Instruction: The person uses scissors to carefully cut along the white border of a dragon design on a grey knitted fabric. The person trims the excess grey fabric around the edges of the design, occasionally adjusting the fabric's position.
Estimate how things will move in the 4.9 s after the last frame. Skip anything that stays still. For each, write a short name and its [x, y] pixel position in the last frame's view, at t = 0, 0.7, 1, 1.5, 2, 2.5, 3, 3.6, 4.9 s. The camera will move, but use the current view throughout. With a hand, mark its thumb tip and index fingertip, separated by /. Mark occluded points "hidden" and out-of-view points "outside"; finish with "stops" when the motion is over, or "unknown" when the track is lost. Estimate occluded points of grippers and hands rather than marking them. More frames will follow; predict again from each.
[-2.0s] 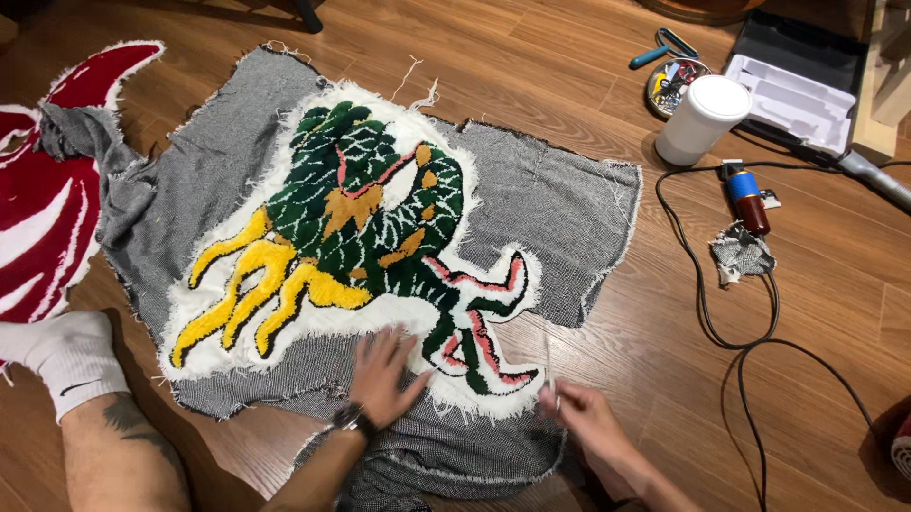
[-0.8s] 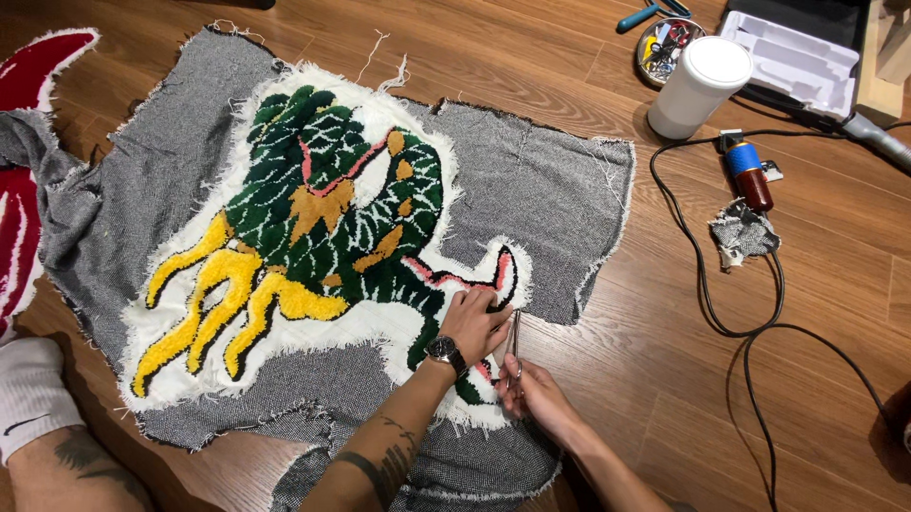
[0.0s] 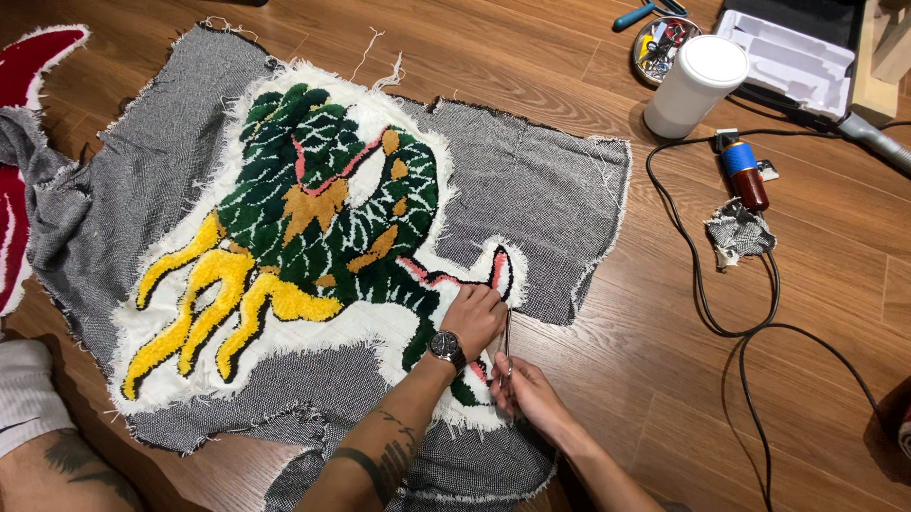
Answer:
metal scissors: [507, 356] [505, 350] [505, 346] [500, 343] [503, 338] [504, 336] [511, 330] [510, 329] [518, 318]
right hand: [498, 356]/[492, 378] [497, 347]/[490, 370] [495, 345]/[490, 367] [490, 345]/[488, 366] [495, 338]/[488, 363] [496, 336]/[490, 358] [505, 330]/[495, 354] [501, 329]/[499, 353] [513, 324]/[512, 348]

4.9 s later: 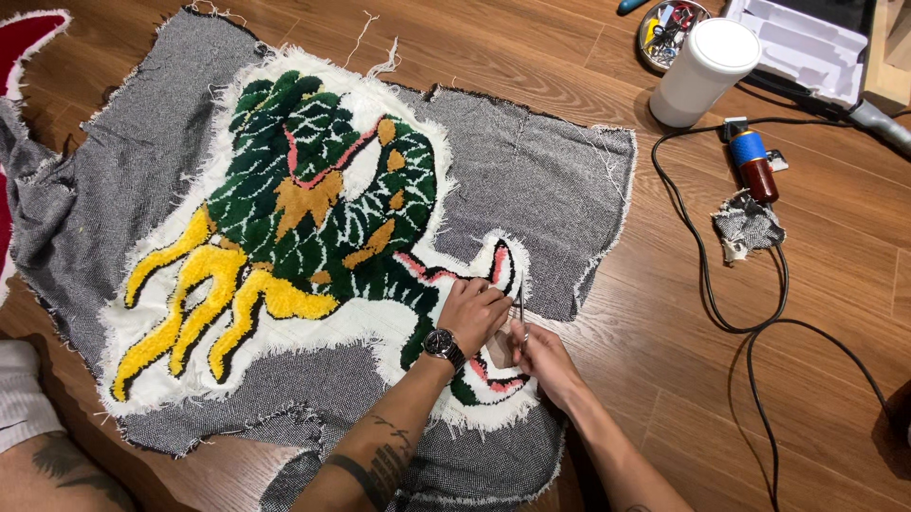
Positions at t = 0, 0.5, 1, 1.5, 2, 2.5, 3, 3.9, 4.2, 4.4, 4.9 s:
metal scissors: [521, 313] [528, 308] [533, 301] [533, 301] [535, 303] [540, 306] [539, 303] [531, 307] [533, 301] stops
left hand: [509, 304]/[508, 305] [509, 306]/[512, 303] [510, 306]/[512, 302] [510, 306]/[513, 299] [512, 303]/[510, 293] [523, 289]/[516, 266] [518, 279]/[514, 275] stops
right hand: [515, 320]/[515, 344] [518, 313]/[519, 334] [528, 306]/[529, 328] [525, 305]/[527, 326] [525, 305]/[527, 326] [528, 300]/[530, 323] [531, 299]/[529, 322] [524, 317]/[528, 334] [527, 307]/[528, 328] [525, 297]/[526, 319] [528, 302]/[534, 321]

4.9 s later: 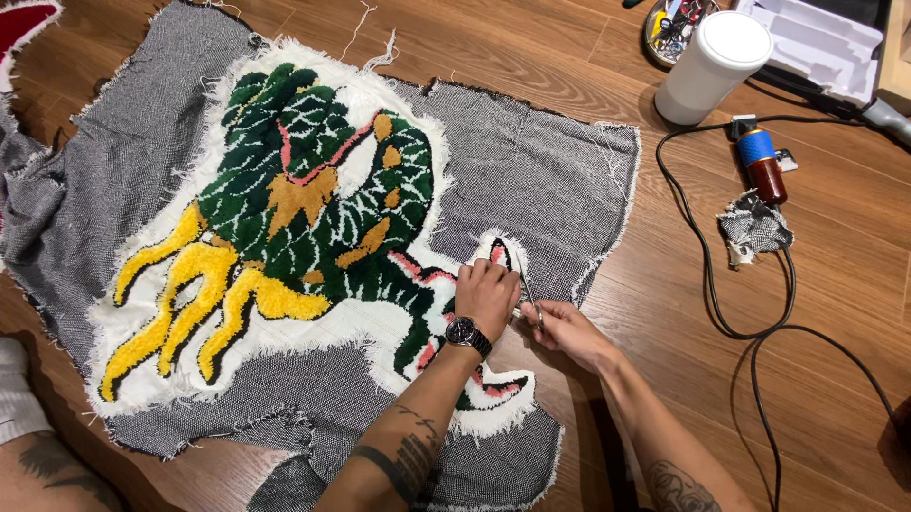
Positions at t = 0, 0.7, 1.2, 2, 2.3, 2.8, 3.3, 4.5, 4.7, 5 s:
metal scissors: [532, 300] [532, 294] [534, 282] [536, 271] [538, 272] [535, 267] [533, 261] [528, 255] [547, 272] [565, 227]
left hand: [516, 281]/[514, 281] [516, 285]/[516, 280] [517, 287]/[515, 279] [518, 283]/[519, 274] [518, 283]/[519, 276] [518, 284]/[518, 277] [517, 285]/[517, 279] [518, 288]/[518, 282] [513, 304]/[507, 278] [361, 337]/[311, 315]
right hand: [525, 305]/[530, 325] [527, 299]/[535, 316] [527, 283]/[531, 305] [529, 276]/[536, 295] [529, 281]/[541, 295] [532, 274]/[543, 288] [527, 261]/[536, 283] [528, 258]/[541, 280] [552, 283]/[566, 298] [561, 252]/[568, 262]

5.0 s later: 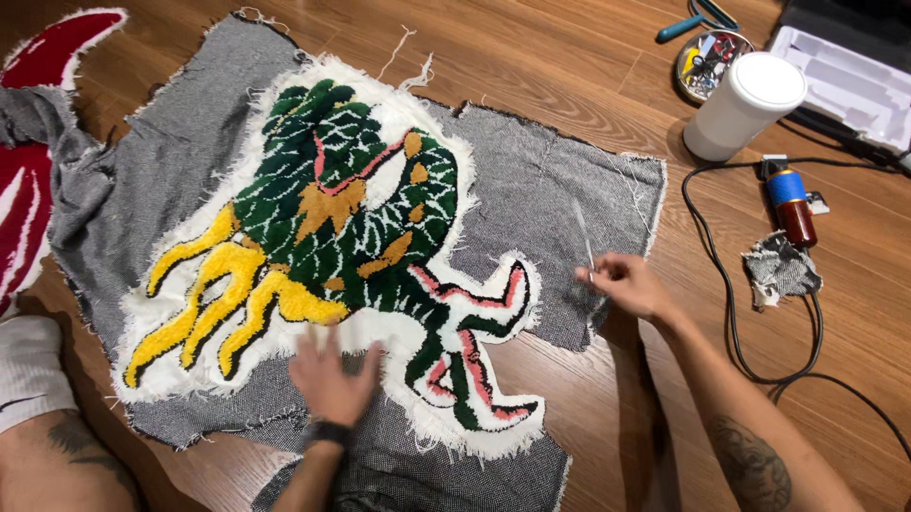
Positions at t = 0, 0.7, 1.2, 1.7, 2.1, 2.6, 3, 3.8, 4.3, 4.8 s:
metal scissors: [587, 250] [571, 241] [566, 216] [574, 245] [581, 268] [581, 275] [554, 296] [571, 307] [563, 291] [559, 292]
tufted dragon rug on grey fabric: [347, 252] [349, 253] [342, 256] [362, 210] [384, 196] [385, 200] [383, 201] [387, 203] stops
left hand: [378, 342]/[331, 317] [404, 257]/[326, 233] [398, 278]/[333, 234] [392, 253]/[356, 188] [443, 229]/[404, 185] [511, 349]/[459, 286] [530, 380]/[490, 327] [486, 309]/[413, 259] [506, 311]/[477, 278] [511, 315]/[494, 291]
right hand: [581, 275]/[587, 285] [568, 253]/[576, 234] [568, 231]/[566, 206] [577, 268]/[582, 246] [583, 290]/[589, 268] [584, 299]/[590, 275] [545, 308]/[559, 285] [578, 325]/[573, 293] [582, 317]/[582, 319] [572, 295]/[584, 315]

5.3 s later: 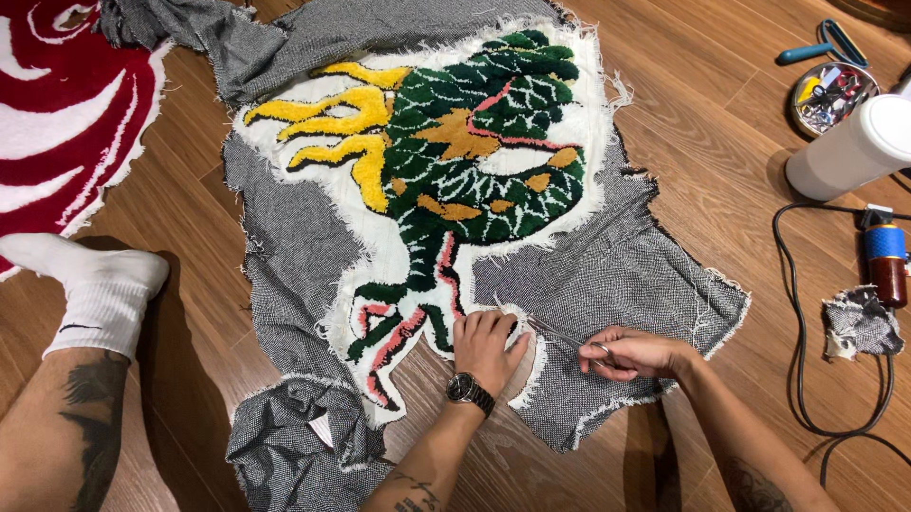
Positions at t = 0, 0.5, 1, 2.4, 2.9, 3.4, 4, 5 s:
metal scissors: [572, 343] [573, 342] [566, 339] [577, 339] [579, 342] [570, 338] [569, 338] [565, 316]
left hand: [527, 335]/[514, 319] [521, 325]/[516, 319] [530, 337]/[530, 339] [516, 320]/[519, 324] [526, 322]/[524, 328] [532, 323]/[526, 333] [527, 320]/[521, 332] [532, 317]/[526, 338]
right hand: [581, 349]/[585, 371] [583, 350]/[586, 372] [572, 349]/[575, 371] [586, 347]/[586, 370] [590, 350]/[596, 374] [570, 343]/[578, 369] [581, 354]/[589, 369] [581, 326]/[585, 342]

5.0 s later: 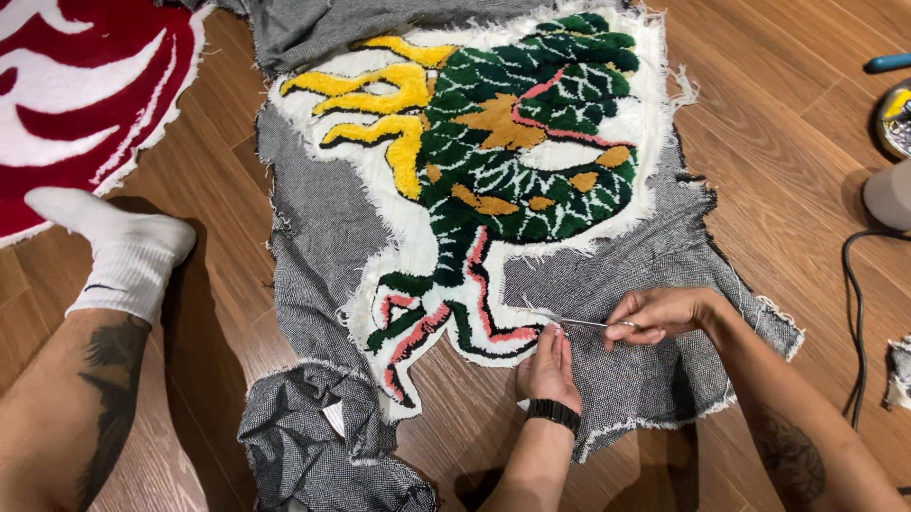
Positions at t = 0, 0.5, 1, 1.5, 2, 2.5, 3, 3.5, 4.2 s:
metal scissors: [591, 323] [581, 319] [583, 316] [578, 317] [572, 314] [565, 313] [561, 314] [557, 317] [553, 321]
left hand: [556, 321]/[546, 341] [551, 326]/[548, 333] [542, 328]/[543, 332] [542, 329]/[542, 337] [542, 328]/[539, 346] [544, 327]/[539, 345] [545, 328]/[540, 347] [545, 331]/[541, 346] [520, 335]/[526, 339]
right hand: [607, 336]/[610, 353] [606, 330]/[600, 346] [608, 324]/[608, 341] [604, 328]/[609, 339] [593, 321]/[592, 339] [587, 318]/[588, 336] [582, 320]/[585, 339] [577, 325]/[580, 344] [576, 333]/[579, 349]

